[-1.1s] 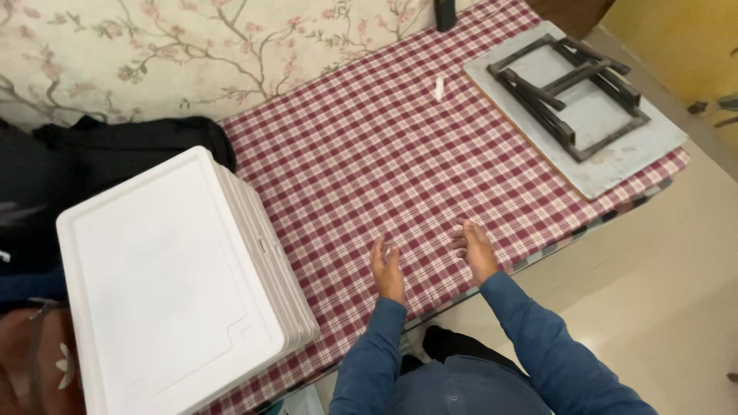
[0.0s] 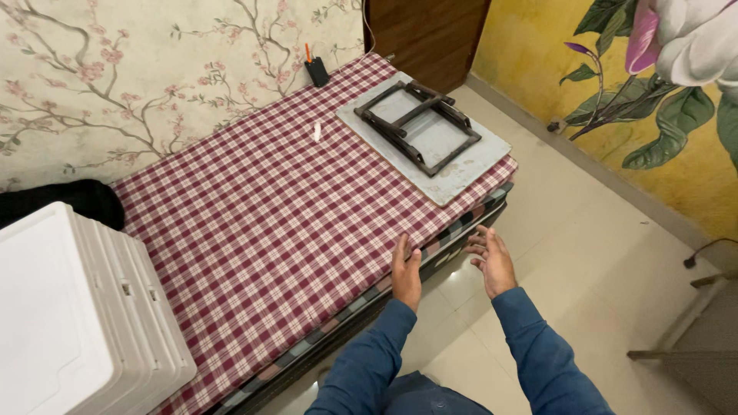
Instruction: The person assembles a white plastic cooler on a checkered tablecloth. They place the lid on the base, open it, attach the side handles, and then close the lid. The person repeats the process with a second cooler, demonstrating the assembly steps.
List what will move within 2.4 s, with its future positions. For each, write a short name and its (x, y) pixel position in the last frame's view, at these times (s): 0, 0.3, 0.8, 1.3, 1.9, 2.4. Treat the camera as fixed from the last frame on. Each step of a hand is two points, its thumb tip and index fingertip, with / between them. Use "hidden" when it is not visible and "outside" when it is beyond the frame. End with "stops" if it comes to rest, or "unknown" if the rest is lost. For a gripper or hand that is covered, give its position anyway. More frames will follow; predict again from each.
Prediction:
left hand: (417, 250)/(402, 234) (419, 243)/(405, 228) (422, 201)/(409, 190) (402, 166)/(393, 160) (376, 141)/(367, 138) (380, 131)/(372, 134)
right hand: (492, 231)/(477, 228) (532, 226)/(512, 218) (514, 191)/(496, 190) (470, 154)/(455, 163) (427, 125)/(419, 139) (413, 112)/(406, 123)

